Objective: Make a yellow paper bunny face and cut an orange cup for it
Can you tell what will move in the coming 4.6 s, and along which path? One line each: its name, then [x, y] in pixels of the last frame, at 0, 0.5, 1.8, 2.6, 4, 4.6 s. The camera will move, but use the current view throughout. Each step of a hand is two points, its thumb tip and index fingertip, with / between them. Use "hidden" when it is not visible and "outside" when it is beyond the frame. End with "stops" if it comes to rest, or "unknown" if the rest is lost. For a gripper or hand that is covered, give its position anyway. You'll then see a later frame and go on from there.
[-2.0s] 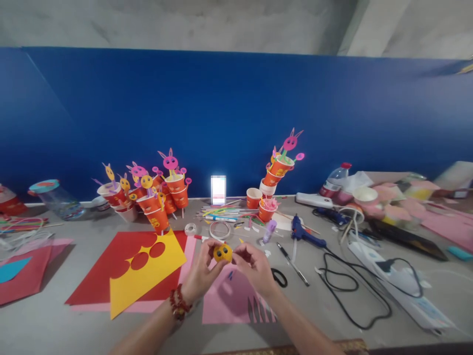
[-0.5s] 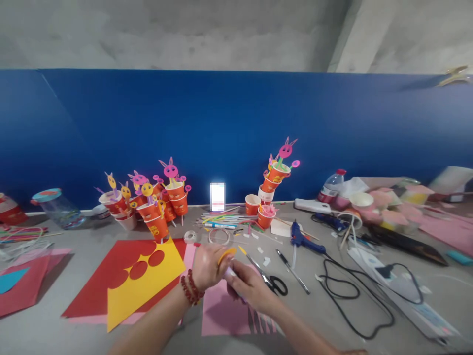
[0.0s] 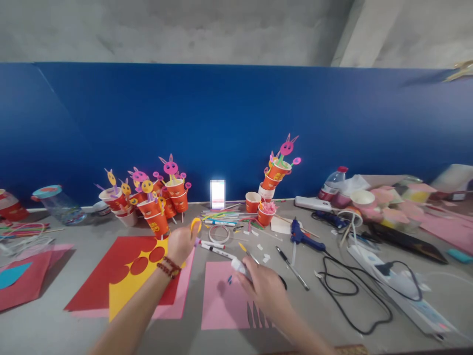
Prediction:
yellow paper bunny face: [196, 226] [202, 242] [223, 258] [223, 268] hidden [225, 266]
purple and white glue stick: [240, 267] [247, 257] [238, 250] [235, 267] [236, 264] [239, 260]
purple glue stick cap: [197, 241] hidden [198, 256] stops
left hand: [204, 225]/[200, 241] [210, 240]/[206, 248] [225, 255]/[231, 264] [225, 266]/[226, 279] [226, 272]/[229, 280] [227, 269]/[230, 278]
right hand: [237, 271]/[240, 270] [249, 264]/[246, 252] [241, 247]/[241, 252] [233, 272]/[227, 262] [233, 266]/[231, 259] [235, 264]/[233, 259]

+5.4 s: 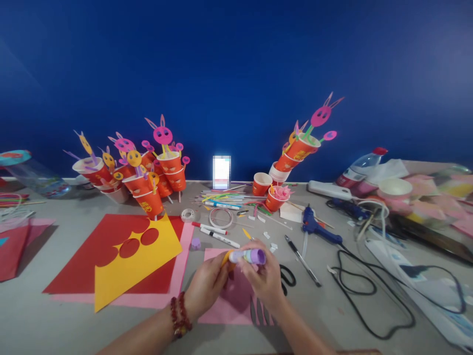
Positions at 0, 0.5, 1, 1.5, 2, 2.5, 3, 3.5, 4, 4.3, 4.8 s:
yellow paper bunny face: [227, 257] [227, 259] [228, 261] [230, 260] [230, 261] [229, 261] [229, 262] [229, 261] [230, 261] [227, 259] [206, 225]
purple and white glue stick: [248, 256] [246, 258] [248, 258] [251, 254] [253, 253] [252, 254] [253, 261] [252, 258] [253, 255] [272, 238] [251, 244]
left hand: [230, 261]/[235, 268] [231, 263]/[237, 270] [231, 265]/[237, 270] [232, 264]/[239, 266] [232, 264]/[239, 263] [232, 264]/[238, 265] [232, 263]/[240, 266] [232, 265]/[239, 268] [232, 265]/[237, 270] [228, 260]/[233, 268] [208, 229]/[204, 232]
right hand: [243, 257]/[242, 254] [243, 256]/[243, 253] [244, 256]/[244, 254] [245, 254]/[246, 252] [246, 253]/[247, 252] [246, 254]/[248, 253] [244, 259]/[245, 259] [244, 257]/[246, 258] [246, 254]/[248, 255] [268, 234]/[271, 233] [252, 243]/[249, 236]

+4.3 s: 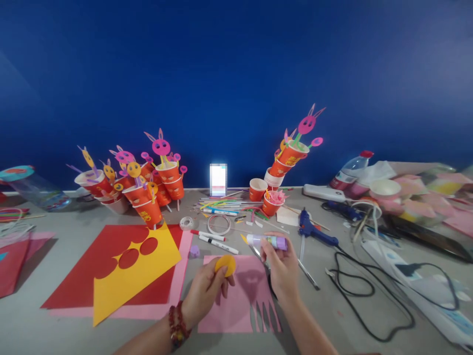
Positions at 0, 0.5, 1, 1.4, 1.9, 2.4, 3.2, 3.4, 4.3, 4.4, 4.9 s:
yellow paper bunny face: [225, 265] [204, 232] [203, 221] [200, 222] [199, 227] [211, 232] [211, 253] [209, 252] [220, 253] [218, 253] [214, 255]
purple and white glue stick: [267, 242] [246, 247] [230, 265] [229, 264] [225, 268] [228, 265] [263, 224] stops
purple glue stick cap: [194, 251] [202, 251] [210, 251] [211, 254] [212, 262] [221, 260] [266, 216] stops
left hand: [226, 266]/[231, 275] [206, 236]/[202, 239] [209, 218]/[208, 236] [204, 221]/[208, 239] [204, 227]/[206, 243] [215, 234]/[216, 240] [216, 256]/[214, 269] [213, 253]/[214, 266] [216, 268]/[216, 244] [214, 261]/[217, 248] [217, 256]/[215, 258]
right hand: [263, 238]/[267, 236] [248, 247]/[245, 241] [233, 275]/[231, 264] [232, 277]/[230, 264] [226, 278]/[220, 264] [228, 275]/[222, 259] [258, 226]/[261, 221] [258, 229]/[263, 218] [224, 262]/[222, 271] [225, 261]/[224, 273] [239, 269]/[235, 270]

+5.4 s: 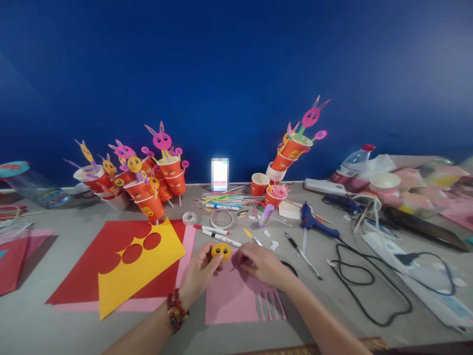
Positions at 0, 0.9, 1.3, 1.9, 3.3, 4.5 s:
yellow paper bunny face: [221, 251] [230, 266] [229, 260] stops
small pink and blue paper ear: [234, 266] [232, 254] [237, 248] [238, 250] [238, 250] hidden
small pink and blue paper ear: [233, 263] [230, 253] [235, 247] hidden hidden hidden
left hand: [224, 253]/[221, 255] [230, 266]/[229, 272] [228, 262]/[227, 266] stops
right hand: [246, 264]/[238, 265] [233, 254]/[232, 246] [238, 244]/[240, 247] [236, 246]/[240, 248] [234, 247]/[238, 253] [233, 254]/[238, 254]

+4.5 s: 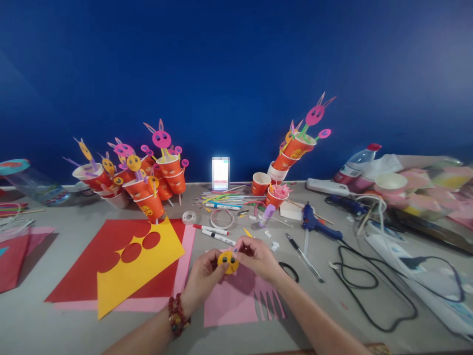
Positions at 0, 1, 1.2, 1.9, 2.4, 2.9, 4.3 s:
yellow paper bunny face: [228, 262] [228, 263] [231, 267] [235, 274] stops
small pink and blue paper ear: hidden [236, 254] [240, 259] [245, 263] [244, 260] stops
left hand: [231, 261]/[227, 266] [227, 265]/[225, 270] [229, 267]/[227, 274] [236, 269]/[230, 276] stops
right hand: [232, 255]/[237, 255] [236, 253]/[235, 251] [233, 261]/[233, 257] [238, 249]/[243, 251] [236, 251]/[243, 253] [236, 253]/[242, 254] [238, 246]/[239, 250]

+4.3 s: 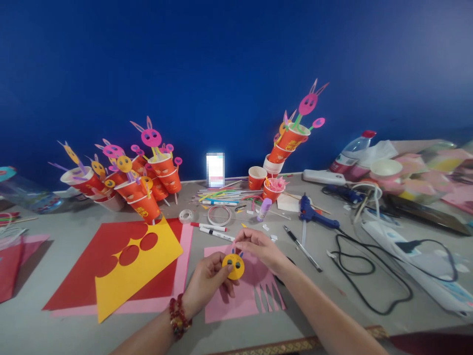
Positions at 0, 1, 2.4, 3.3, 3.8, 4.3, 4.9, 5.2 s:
yellow paper bunny face: [233, 266] [230, 263] [230, 262] [221, 252] [221, 253] [219, 257] stops
small pink and blue paper ear: [241, 254] [239, 248] [239, 248] [225, 235] [227, 236] [225, 240] stops
small pink and blue paper ear: [234, 249] [230, 246] [230, 246] [216, 237] [217, 237] [214, 241] stops
left hand: [234, 263]/[232, 269] [232, 260]/[229, 265] [232, 259]/[229, 264] [222, 251]/[219, 253] [218, 250]/[217, 247] [217, 246]/[213, 253] stops
right hand: [235, 242]/[236, 246] [226, 255]/[235, 255] [226, 255]/[233, 252] [243, 226]/[249, 245] [226, 250]/[233, 253] [223, 254]/[231, 256] stops

